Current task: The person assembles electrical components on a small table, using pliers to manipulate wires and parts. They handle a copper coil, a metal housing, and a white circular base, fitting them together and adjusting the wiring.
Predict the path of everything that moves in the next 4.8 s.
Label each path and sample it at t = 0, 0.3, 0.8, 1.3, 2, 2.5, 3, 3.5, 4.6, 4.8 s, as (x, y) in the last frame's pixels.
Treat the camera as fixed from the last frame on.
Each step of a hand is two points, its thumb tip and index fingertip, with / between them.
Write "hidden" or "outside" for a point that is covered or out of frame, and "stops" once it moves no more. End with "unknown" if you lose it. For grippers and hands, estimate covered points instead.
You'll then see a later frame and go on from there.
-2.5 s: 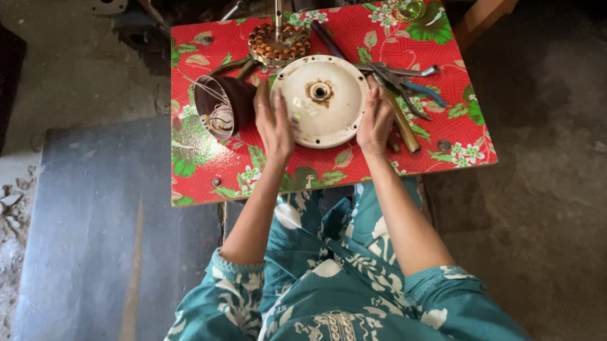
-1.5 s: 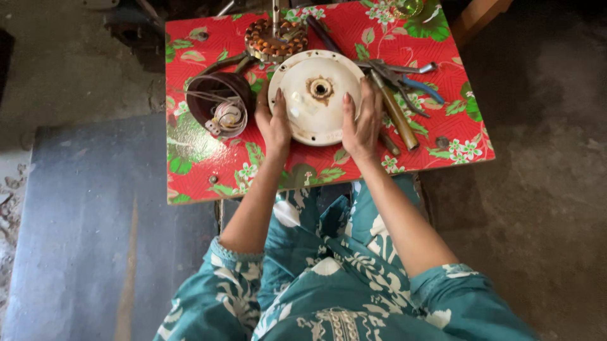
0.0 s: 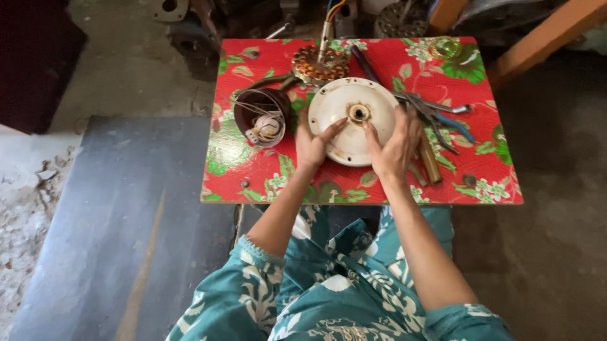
white round fan housing: (355, 121) (358, 119) (353, 140) (343, 122) (341, 123) (342, 122) (341, 121) (340, 125) stops
dark maroon canopy cup: (262, 115) (262, 115) (347, 87) (434, 87) (441, 65) (449, 64) (405, 48) (390, 55) (405, 58) (405, 58)
white capacitor with wire bundle: (266, 128) (266, 128) (336, 102) (428, 99) (405, 111) stops
small pale metal parts: hidden hidden hidden hidden hidden hidden hidden hidden (423, 44) (402, 68)
left hand: (339, 123)/(315, 104) (327, 124)/(315, 108) (316, 125)/(309, 114) (305, 120)/(298, 107) (303, 119)/(296, 107) (304, 120)/(296, 108) (303, 121)/(295, 109) (303, 122)/(295, 109) (300, 124)/(296, 110) (295, 125)/(289, 111)
right hand: (365, 121)/(396, 102) (274, 111)/(289, 81) (372, 88)/(373, 59) (453, 81)/(443, 59) (436, 74)/(422, 60) (473, 55)/(465, 28) (425, 26)/(430, 3) (407, 60)/(429, 30) (436, 27)/(436, 25) (458, 33)/(455, 32)

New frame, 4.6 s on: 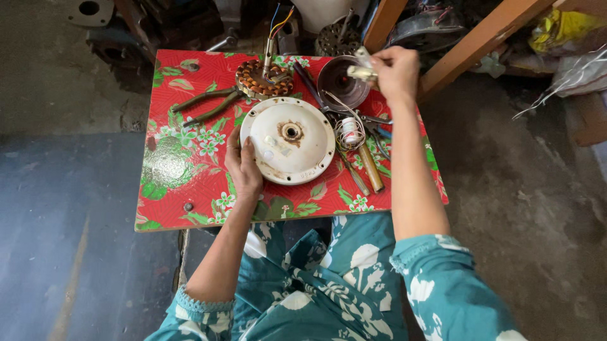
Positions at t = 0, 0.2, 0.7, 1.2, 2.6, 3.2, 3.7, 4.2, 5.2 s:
white round fan housing: (287, 140) (282, 141) (273, 145) (288, 141) (287, 142) (288, 141) (287, 138) stops
small metal screw: hidden hidden (391, 112) (382, 119) (341, 155) (287, 175) (286, 172) (285, 170) hidden
small pale metal parts: (361, 70) (344, 91) (344, 91) hidden hidden hidden hidden hidden hidden
left hand: (247, 141)/(241, 127) (240, 142)/(234, 128) (232, 139)/(227, 125) (246, 140)/(239, 128) (247, 138)/(240, 124) (248, 137)/(241, 125) (247, 136)/(239, 123) stops
right hand: (370, 56)/(370, 55) (388, 63)/(386, 62) (378, 111)/(381, 104) (384, 112)/(380, 106) (350, 155)/(342, 149) (291, 168)/(291, 164) (287, 175)/(284, 171) (291, 174)/(285, 155) (277, 173)/(284, 171)

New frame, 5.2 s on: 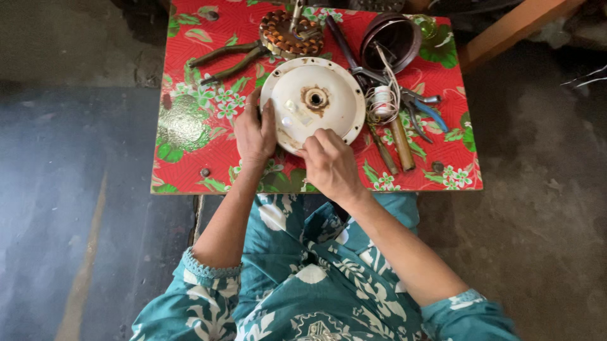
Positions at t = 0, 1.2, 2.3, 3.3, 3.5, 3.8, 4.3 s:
right hand: (299, 150)/(307, 149) (312, 149)/(311, 148) (314, 148)/(312, 147) (312, 147)/(313, 147) (307, 147)/(313, 147) (310, 148)/(316, 148) (326, 146)/(326, 144)

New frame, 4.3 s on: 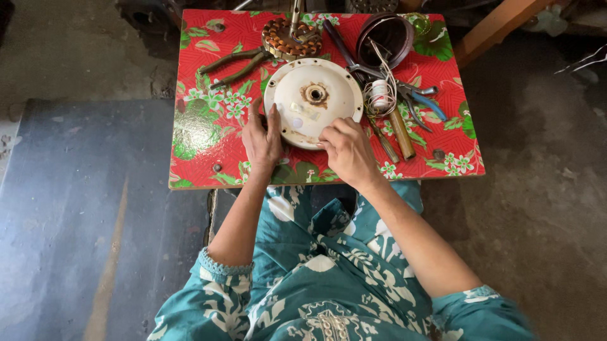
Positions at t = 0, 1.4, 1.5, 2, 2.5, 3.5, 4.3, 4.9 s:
copper coil stator with shaft: (291, 40) (291, 40) (291, 40) (291, 40) (291, 40) (291, 40) (291, 40) (309, 41)
left hand: (274, 107)/(260, 96) (255, 91)/(270, 81) (254, 88)/(271, 79) (264, 91)/(268, 80) (266, 94)/(268, 79) (266, 90)/(267, 79) (273, 65)/(266, 64) outside
right hand: (324, 142)/(324, 139) (361, 116)/(372, 97) (359, 115)/(369, 97) (363, 114)/(367, 98) (330, 145)/(339, 142) (332, 144)/(336, 140) (305, 57)/(327, 54) (314, 62)/(327, 61)

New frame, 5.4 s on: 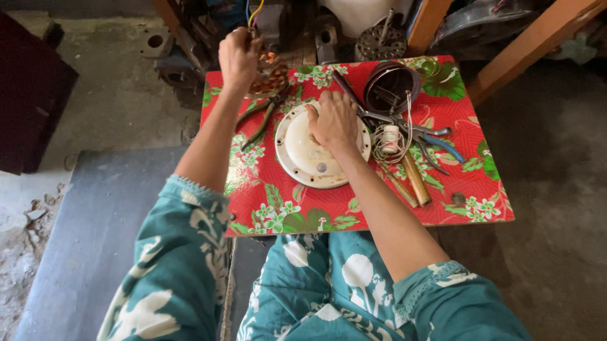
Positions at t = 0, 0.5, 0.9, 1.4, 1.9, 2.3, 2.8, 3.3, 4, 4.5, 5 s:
white round fan housing: (321, 144) (320, 145) (319, 145) (312, 137) (310, 139) (310, 134) stops
copper coil stator with shaft: (263, 75) (253, 116) (253, 117) (236, 111) stops
olive-handled pliers: (260, 116) (262, 93) stops
left hand: (262, 35)/(250, 41) (247, 86)/(242, 86) (246, 92)/(233, 81) (334, 173)/(298, 125) (328, 181)/(306, 127) (325, 177)/(315, 130) (327, 175)/(314, 129) (327, 177)/(315, 129) (328, 177)/(314, 129) (326, 175)/(314, 128) (323, 173)/(314, 128)
right hand: (309, 107)/(324, 102) (307, 107)/(324, 100) (307, 108)/(324, 100) (325, 142)/(320, 115) (318, 143)/(323, 122) (314, 175)/(332, 142) (325, 166)/(328, 160) (322, 166)/(329, 160) (328, 167)/(325, 160) (326, 167)/(326, 160) (323, 161)/(332, 161)

